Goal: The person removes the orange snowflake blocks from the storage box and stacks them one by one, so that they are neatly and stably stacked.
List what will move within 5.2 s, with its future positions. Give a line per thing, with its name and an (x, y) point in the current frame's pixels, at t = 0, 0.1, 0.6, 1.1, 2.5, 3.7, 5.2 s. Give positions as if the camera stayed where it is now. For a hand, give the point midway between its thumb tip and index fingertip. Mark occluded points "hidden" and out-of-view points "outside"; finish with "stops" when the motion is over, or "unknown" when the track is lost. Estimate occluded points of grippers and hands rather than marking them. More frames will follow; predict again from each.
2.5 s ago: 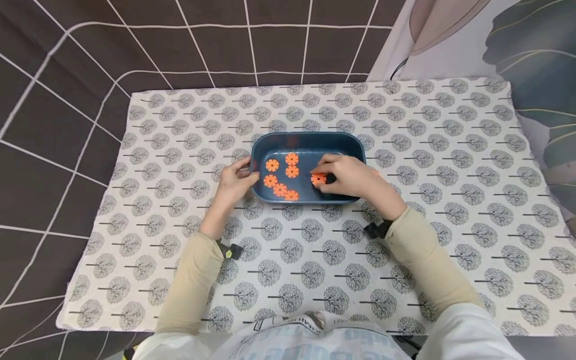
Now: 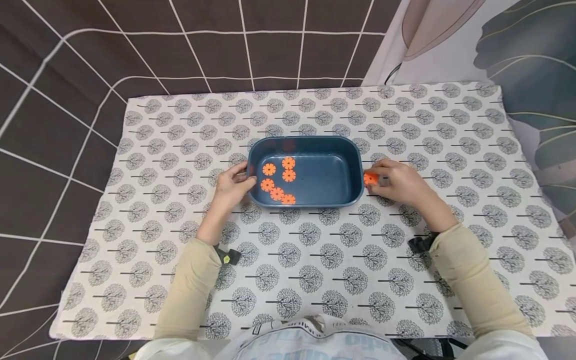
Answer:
right hand: (372, 181) (372, 181) (371, 181) (371, 182) (369, 158) (292, 183) (288, 197)

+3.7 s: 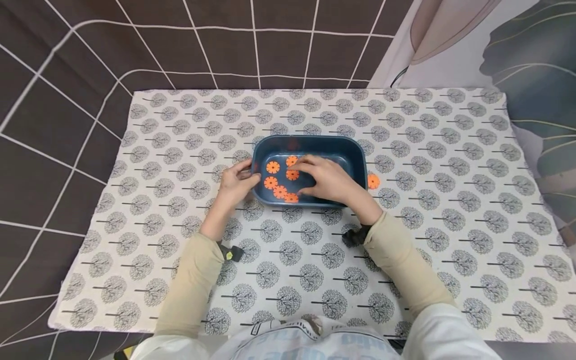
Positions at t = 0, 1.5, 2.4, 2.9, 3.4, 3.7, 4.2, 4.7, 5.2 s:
orange snowflake block: (291, 198) (291, 194) (292, 191) (308, 182) (330, 177) (345, 176) (365, 171) (381, 172) (376, 178)
right hand: (297, 182) (292, 196) (291, 194) (307, 186) (332, 181) (347, 180) (369, 176) (385, 177) (382, 182)

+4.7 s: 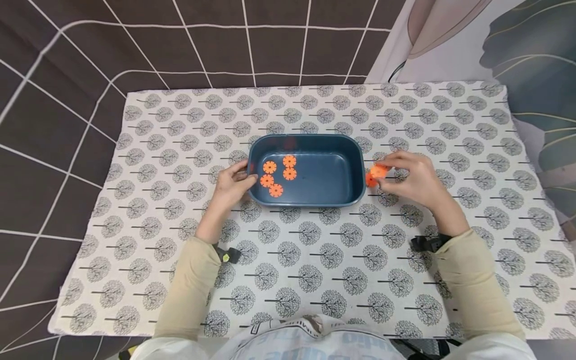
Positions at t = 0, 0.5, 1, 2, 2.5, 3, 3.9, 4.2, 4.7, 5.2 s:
right hand: (383, 176) (380, 181) (375, 181) (374, 178) (377, 169) (369, 154) (311, 165) (299, 169) (288, 176) (289, 172)

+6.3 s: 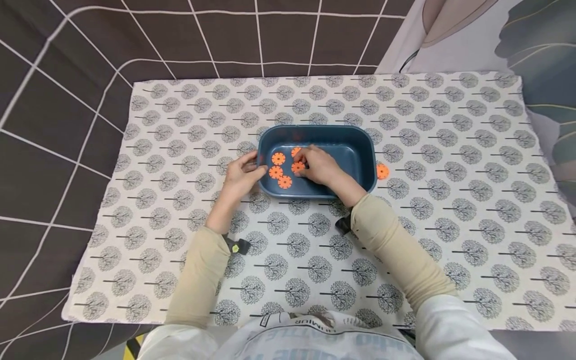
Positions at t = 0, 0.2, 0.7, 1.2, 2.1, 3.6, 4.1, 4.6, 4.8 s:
orange snowflake block: (298, 168) (299, 168) (299, 168) (299, 169) (310, 165) (386, 157) (391, 166) (384, 169) (384, 169)
right hand: (298, 167) (299, 167) (298, 167) (298, 169) (311, 165) (390, 160) (393, 168) (386, 172) (385, 173)

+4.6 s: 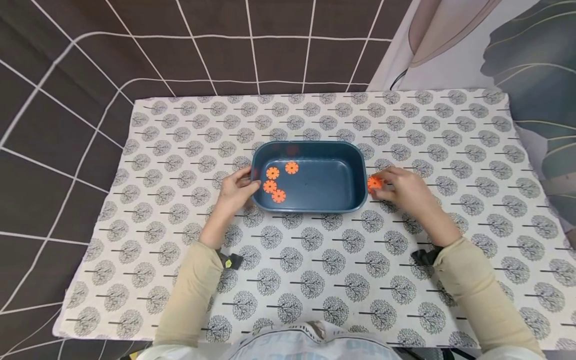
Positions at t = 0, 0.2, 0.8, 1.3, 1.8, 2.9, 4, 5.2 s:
right hand: (377, 184) (377, 186) (377, 186) (382, 183) (377, 166) (294, 180) (276, 197) (280, 200)

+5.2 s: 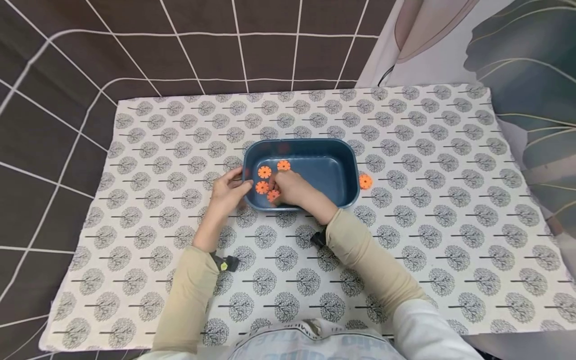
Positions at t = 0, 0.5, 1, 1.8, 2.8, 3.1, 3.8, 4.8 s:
orange snowflake block: (274, 195) (274, 197) (273, 198) (292, 191) (348, 186) (363, 182) stops
right hand: (273, 199) (273, 200) (272, 201) (291, 194) (350, 190) (366, 186) (373, 186) (368, 184)

